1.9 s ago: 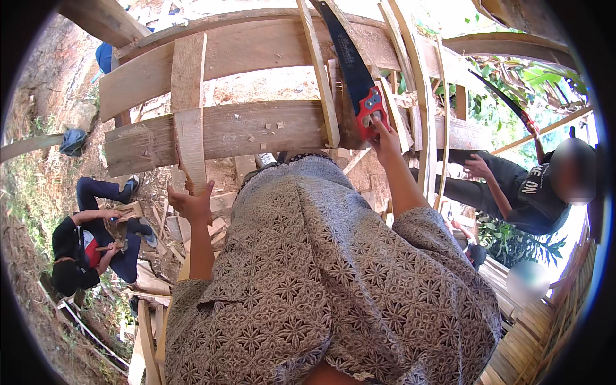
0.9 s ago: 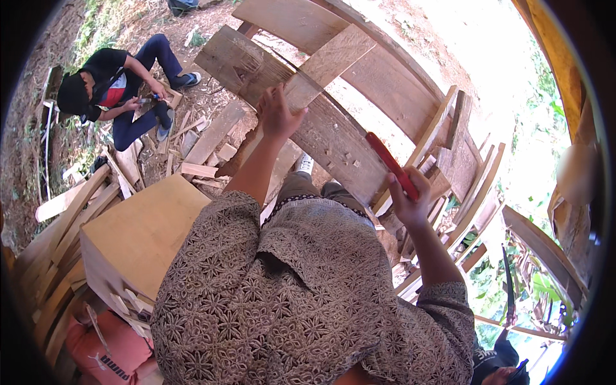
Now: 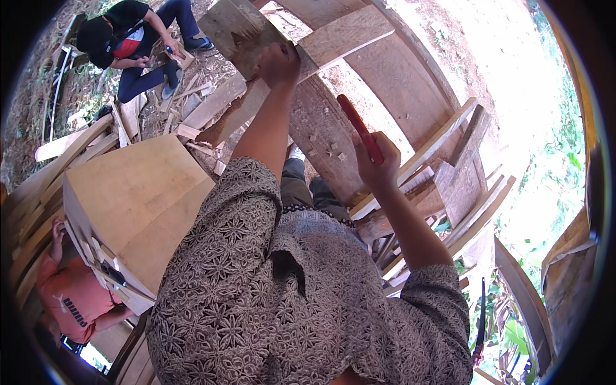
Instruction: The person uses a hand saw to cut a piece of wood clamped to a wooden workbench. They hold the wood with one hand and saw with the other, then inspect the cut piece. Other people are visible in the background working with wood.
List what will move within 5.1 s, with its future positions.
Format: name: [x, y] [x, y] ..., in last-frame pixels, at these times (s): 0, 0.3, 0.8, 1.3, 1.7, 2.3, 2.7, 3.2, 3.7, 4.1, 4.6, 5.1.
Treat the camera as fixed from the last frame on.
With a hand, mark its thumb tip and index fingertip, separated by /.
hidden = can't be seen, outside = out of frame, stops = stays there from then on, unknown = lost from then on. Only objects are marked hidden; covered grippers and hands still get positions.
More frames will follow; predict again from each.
hand saw with red handle: [343, 100] [342, 104] [355, 115] [323, 79] [332, 78] [317, 61] [292, 32] [338, 78] [296, 41] [309, 57] [304, 53] [306, 46]
long plank with jagged end: [279, 75] [280, 74] [278, 78] [282, 79] [287, 79] [290, 78] [293, 80] [291, 80] [288, 82] [291, 76] stops
short rectangular wood piece: [346, 35] [346, 35] [346, 35] [346, 35] [346, 35] [346, 35] [346, 35] [346, 35] [346, 35] [346, 35] [361, 8] [111, 127]
left hand: [290, 46]/[284, 50] [290, 44]/[283, 51] [287, 47]/[280, 51] [290, 50]/[284, 52] [293, 50]/[282, 54] [297, 58]/[287, 55] [303, 58]/[292, 55] [296, 57]/[288, 54] [296, 57]/[287, 54] [324, 16]/outside [351, 31]/outside [131, 153]/[104, 140]
right hand: [355, 137]/[366, 149] [355, 144]/[365, 153] [365, 154]/[378, 162] [338, 116]/[350, 127] [354, 121]/[371, 132] [341, 100]/[360, 114] [311, 55]/[329, 67] [360, 121]/[380, 138] [313, 61]/[331, 74] [313, 81]/[326, 86] [322, 92]/[332, 77] [344, 80]/[342, 70]

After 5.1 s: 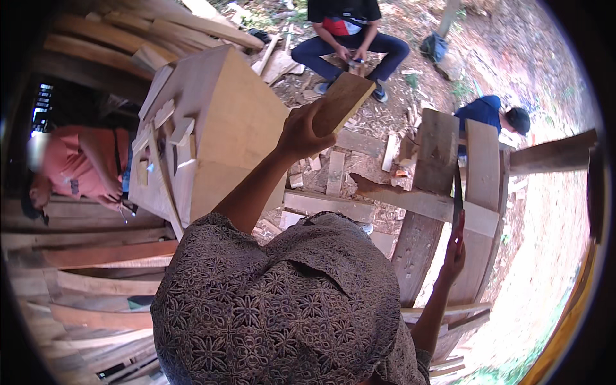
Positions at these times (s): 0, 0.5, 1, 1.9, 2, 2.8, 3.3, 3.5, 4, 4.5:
hand saw with red handle: [458, 204] [464, 205] [461, 207] [461, 204] [462, 205] [470, 219] [460, 230] [462, 223] [463, 214] [458, 231]
short rectangular wood piece: [341, 104] [210, 129] [200, 75] hidden hidden hidden hidden hidden [218, 84] hidden
left hand: [332, 140]/[322, 100] [220, 155]/[199, 134] [217, 86]/[202, 79] [441, 206]/[439, 191] [443, 203]/[439, 191] [450, 206]/[444, 196] [450, 207]/[442, 197] [448, 205]/[439, 199] [451, 222]/[448, 207] [440, 227]/[448, 202]
right hand: [456, 243]/[457, 235] [462, 242]/[467, 239] [458, 245]/[459, 243] [455, 227]/[454, 234] [456, 227]/[455, 236] [463, 237]/[460, 250] [448, 251]/[447, 260] [449, 249]/[449, 259] [454, 254]/[449, 260] [445, 255]/[445, 265]

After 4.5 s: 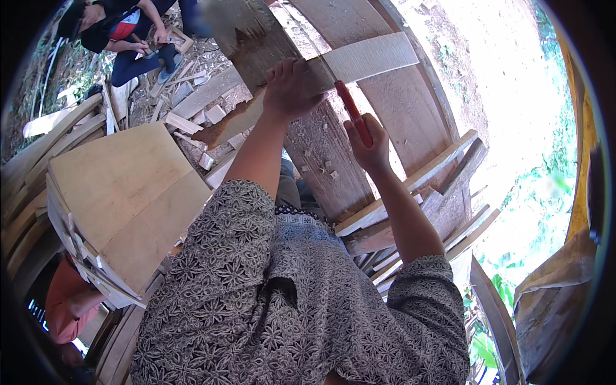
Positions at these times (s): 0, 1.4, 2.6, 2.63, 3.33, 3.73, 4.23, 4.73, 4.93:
hand saw with red handle: [338, 83] [317, 51] [310, 37] [308, 36] [308, 34] [337, 80] [363, 131] [356, 117] [358, 120]
left hand: [321, 95]/[304, 63] [324, 100]/[306, 67] [328, 94]/[305, 63] [329, 94]/[305, 62] [328, 94]/[304, 62] [328, 92]/[304, 56] [328, 90]/[300, 49] stops
right hand: [345, 123]/[358, 133] [329, 78]/[343, 96] [312, 42]/[326, 58] [310, 38]/[324, 53] [335, 48]/[349, 74] [361, 126]/[376, 147] [377, 194]/[389, 203] [367, 170]/[381, 182] [372, 173]/[383, 183]

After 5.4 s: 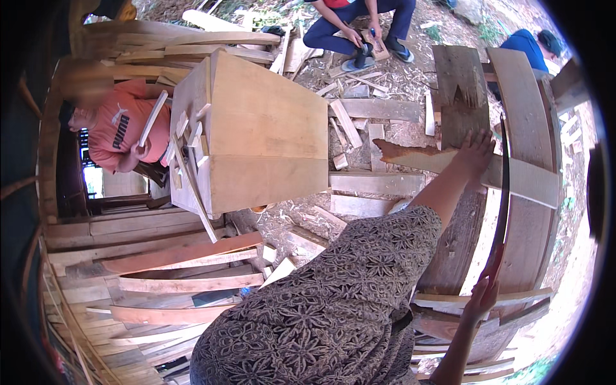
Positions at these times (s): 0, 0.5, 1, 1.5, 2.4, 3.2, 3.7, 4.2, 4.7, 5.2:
hand saw with red handle: [502, 221] [505, 217] [504, 218] [506, 212] [508, 212] [499, 227] [504, 228] [497, 244] [507, 192] [499, 227]
left hand: [483, 190]/[492, 140] [490, 196]/[496, 144] [492, 191]/[493, 150] [491, 192]/[494, 149] [405, 170]/[409, 163] [486, 183]/[486, 161] [488, 175]/[485, 155] [486, 169]/[484, 154] stops
right hand: [487, 280]/[483, 281] [497, 279]/[485, 284] [493, 280]/[483, 286] [495, 279]/[484, 286] [503, 267]/[494, 273] [485, 274]/[475, 280] [491, 271]/[482, 282] [480, 289]/[474, 302] [498, 226]/[491, 242] [485, 270]/[477, 286]

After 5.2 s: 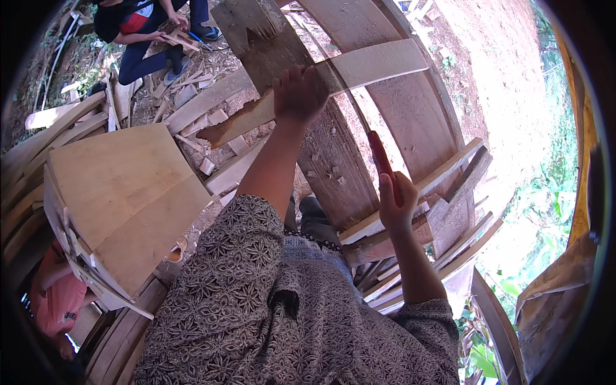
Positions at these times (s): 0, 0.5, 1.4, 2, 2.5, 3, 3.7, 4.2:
hand saw with red handle: [366, 125] [365, 118] [371, 128] [360, 111] [355, 94] [360, 138] [363, 120] [371, 137]
right hand: [380, 174]/[386, 193] [381, 162]/[388, 182] [387, 177]/[391, 196] [373, 155]/[379, 174] [366, 131]/[374, 151] [372, 181]/[379, 200] [370, 159]/[376, 175] [384, 183]/[388, 200]

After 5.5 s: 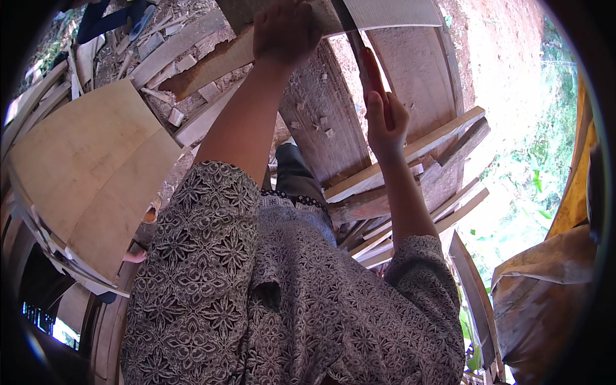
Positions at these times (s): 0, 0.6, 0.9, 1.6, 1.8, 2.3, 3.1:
hand saw with red handle: [361, 50] [370, 80] [352, 32] [355, 60] [356, 62] [361, 36] [360, 53]
left hand: [312, 22]/[301, 8] [310, 23]/[297, 8] [314, 21]/[301, 2] [318, 40]/[310, 23] [319, 38]/[315, 23] [304, 24]/[293, 5] [304, 21]/[293, 4]
right hand: [371, 96]/[374, 117] [382, 132]/[384, 150] [362, 70]/[366, 92] [362, 107]/[362, 124] [359, 109]/[356, 125] [373, 86]/[375, 107] [372, 102]/[377, 120]

